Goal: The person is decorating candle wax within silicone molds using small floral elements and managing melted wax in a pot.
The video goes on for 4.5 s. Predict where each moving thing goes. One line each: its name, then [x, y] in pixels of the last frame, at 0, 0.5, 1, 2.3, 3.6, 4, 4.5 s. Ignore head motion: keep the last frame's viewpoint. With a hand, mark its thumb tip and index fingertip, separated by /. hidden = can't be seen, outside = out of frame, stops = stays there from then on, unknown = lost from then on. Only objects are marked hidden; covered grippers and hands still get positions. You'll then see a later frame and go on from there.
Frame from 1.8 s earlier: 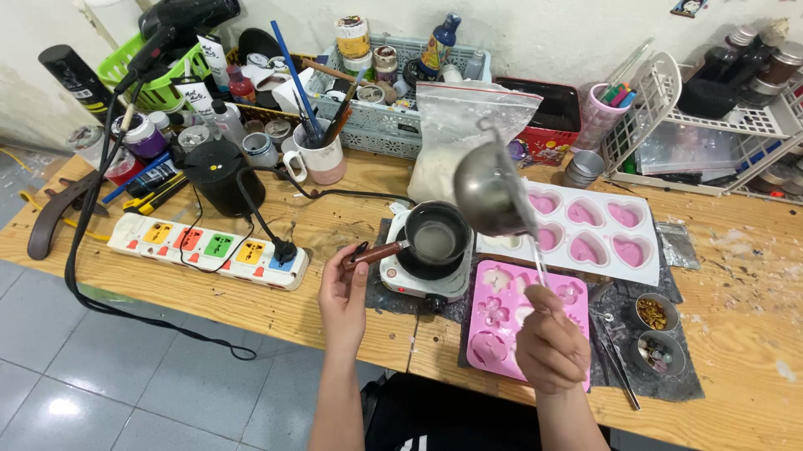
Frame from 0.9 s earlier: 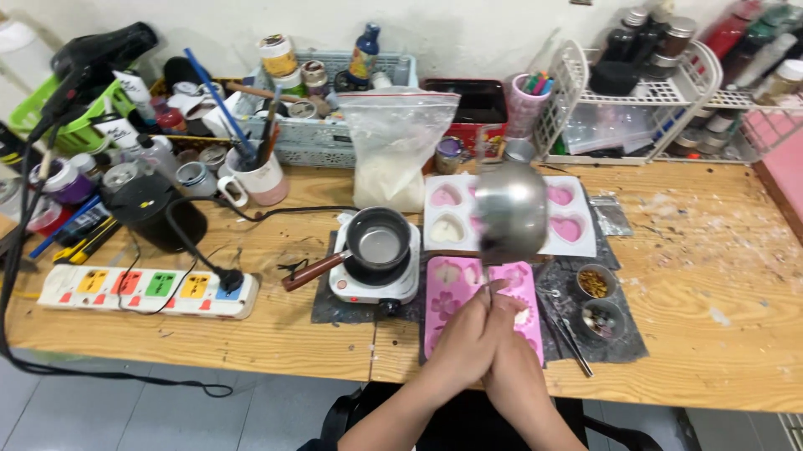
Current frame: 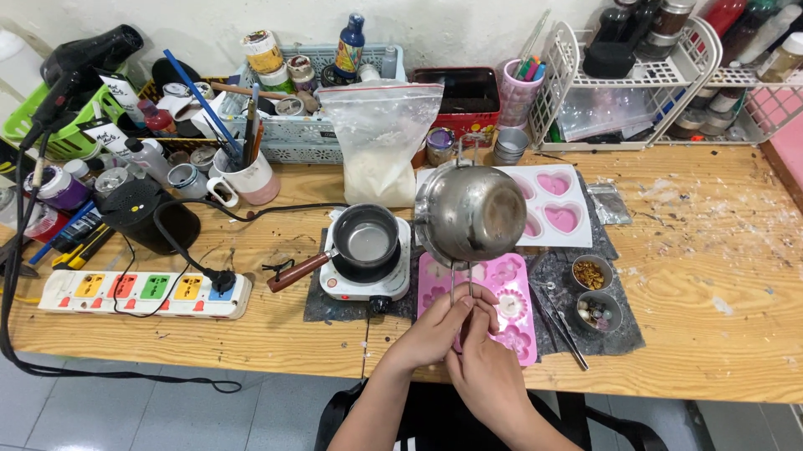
steel melting pot with wire handle: [470, 213] [518, 227] [392, 208] [349, 222] stops
left hand: [470, 297]/[494, 304] [533, 343]/[527, 320] [427, 299]/[433, 292] [332, 283]/[357, 298] [284, 270]/[303, 296] [278, 284]/[315, 309] [430, 334]/[429, 328]
right hand: [448, 349]/[473, 316] [505, 361]/[492, 345] [443, 377]/[439, 375] [498, 343]/[496, 352] [390, 387]/[372, 364] [453, 366]/[436, 356] [542, 284]/[541, 270]

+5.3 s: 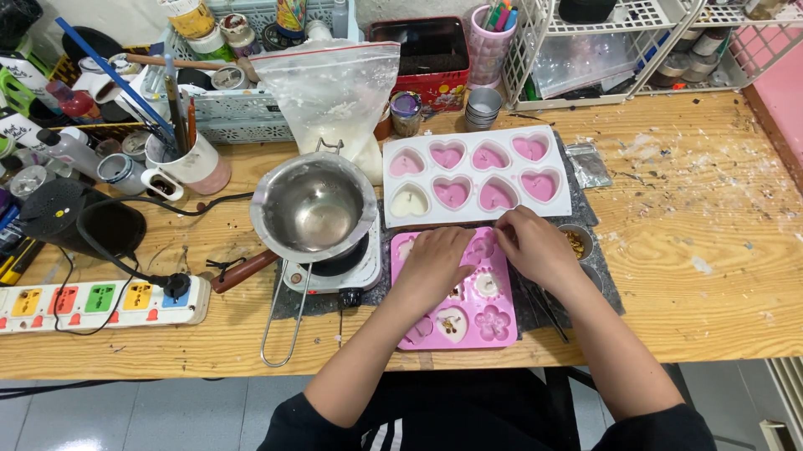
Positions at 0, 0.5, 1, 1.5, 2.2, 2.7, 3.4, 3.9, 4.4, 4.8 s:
small pink wax piece: hidden hidden hidden hidden hidden hidden hidden [465, 211] [348, 190] [332, 212]
left hand: [472, 273]/[472, 232] [476, 269]/[478, 222] [479, 268]/[480, 221] [477, 270]/[482, 220] [482, 249]/[478, 237] [487, 246]/[480, 234] [457, 223]/[463, 228] [429, 213]/[456, 220] [461, 242]/[457, 232] [476, 273]/[462, 223]
right hand: [497, 233]/[502, 231] [488, 235]/[495, 228] [498, 230]/[499, 230] [498, 229]/[498, 229] [491, 229]/[495, 225] [490, 228]/[495, 222] [485, 222]/[486, 209] [469, 222]/[463, 214] [349, 196]/[339, 187] [464, 170]/[467, 157]

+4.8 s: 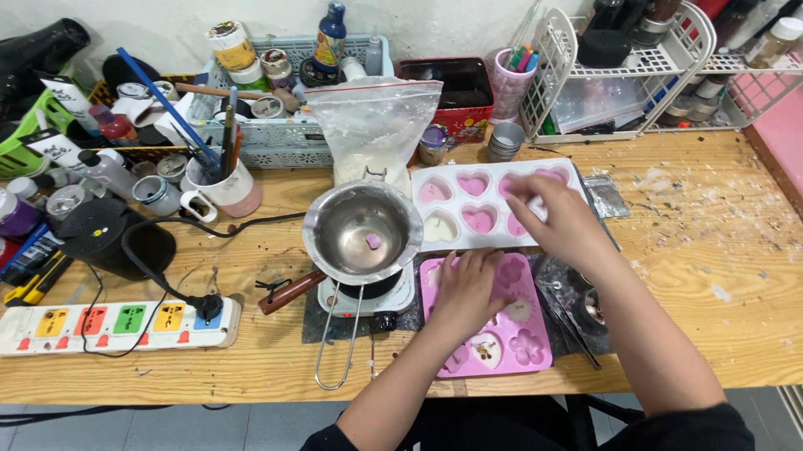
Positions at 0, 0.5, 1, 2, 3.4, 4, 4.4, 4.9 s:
larger pink molded wax piece: hidden hidden hidden [505, 309] [437, 239] [388, 250] stops
left hand: [513, 303]/[498, 254] [514, 307]/[502, 256] [514, 298]/[505, 255] [513, 295]/[523, 247] [484, 269]/[477, 258] [478, 269]/[485, 255] [475, 266]/[489, 256] [475, 263]/[486, 258]
right hand: [511, 204]/[512, 191] [522, 249]/[530, 240] [521, 264]/[525, 258] [523, 255]/[523, 250] [454, 252]/[440, 234] [460, 226]/[451, 210] [558, 259]/[551, 233] [548, 305]/[541, 291]

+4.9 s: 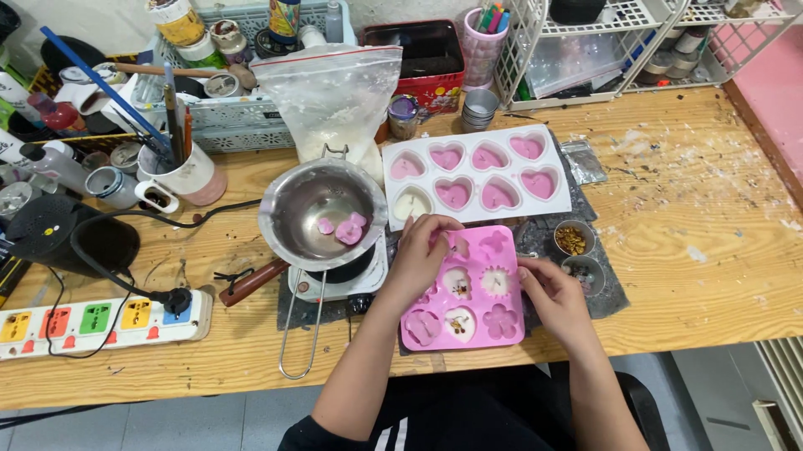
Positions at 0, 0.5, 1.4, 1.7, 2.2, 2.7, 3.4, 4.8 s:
white daisy-shaped wax candle: [494, 281] [494, 281] [494, 281] [494, 281] [494, 281] [490, 279] [478, 327] [470, 301]
left hand: [445, 237]/[456, 231] [494, 276]/[494, 249] [480, 303]/[490, 254] [481, 306]/[491, 256] [477, 307]/[491, 255] [474, 306]/[489, 250] [488, 298]/[487, 265] [475, 311]/[479, 294]
right hand: [521, 275]/[515, 262] [509, 275]/[510, 265] [506, 270]/[505, 267] [506, 276]/[497, 268] [510, 267]/[503, 261] [514, 266]/[506, 260] [506, 263]/[500, 259] [513, 271]/[516, 262]

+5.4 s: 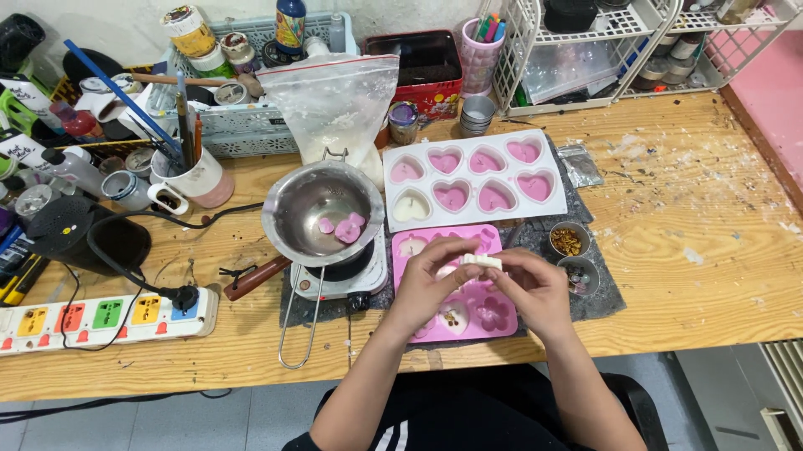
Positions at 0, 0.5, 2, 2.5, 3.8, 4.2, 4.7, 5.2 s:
white daisy-shaped wax candle: [482, 262] [494, 252] [490, 208] [476, 219] [478, 222] [474, 235] [471, 233] [483, 228]
left hand: [478, 273]/[479, 243] [469, 255]/[477, 239] [459, 208]/[474, 212] [463, 217]/[468, 212] [467, 218]/[467, 234] [460, 221]/[462, 240] [458, 219]/[468, 238] [446, 210]/[466, 241]
right hand: [493, 277]/[490, 258] [499, 255]/[507, 257] [498, 220]/[499, 204] [499, 221]/[490, 215] [499, 222]/[482, 226] [496, 217]/[488, 248] [477, 243]/[485, 209] [488, 235]/[491, 219]

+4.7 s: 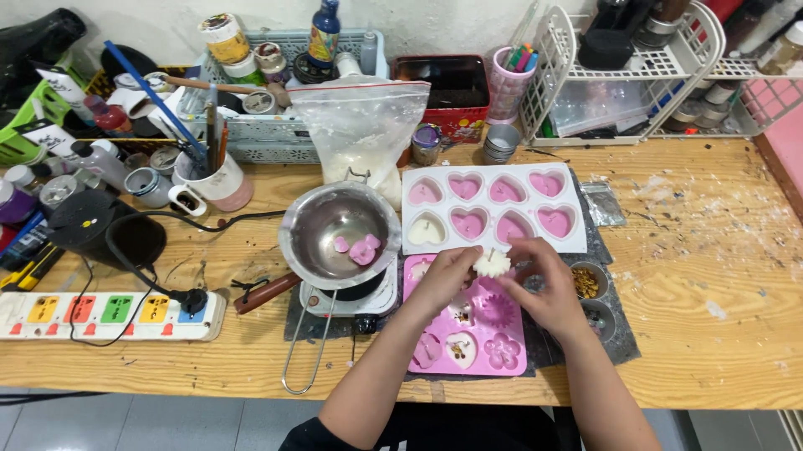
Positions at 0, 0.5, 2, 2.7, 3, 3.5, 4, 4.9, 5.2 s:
white daisy-shaped wax candle: [491, 263] [504, 259] [496, 264] [366, 226] stops
left hand: [479, 249]/[488, 269] [468, 238]/[486, 272] [464, 320]/[473, 300] [290, 346]/[356, 357] [292, 350]/[348, 365] [346, 347]/[380, 355] [448, 343]/[458, 331] [505, 372]/[502, 328] [506, 371]/[504, 326]
right hand: [499, 278]/[510, 244] [510, 270]/[515, 255] [507, 276]/[510, 262] [380, 223]/[358, 217] [400, 209]/[369, 205] [508, 237]/[499, 217] [536, 311]/[524, 298] [524, 343]/[527, 329] [525, 341]/[522, 339]

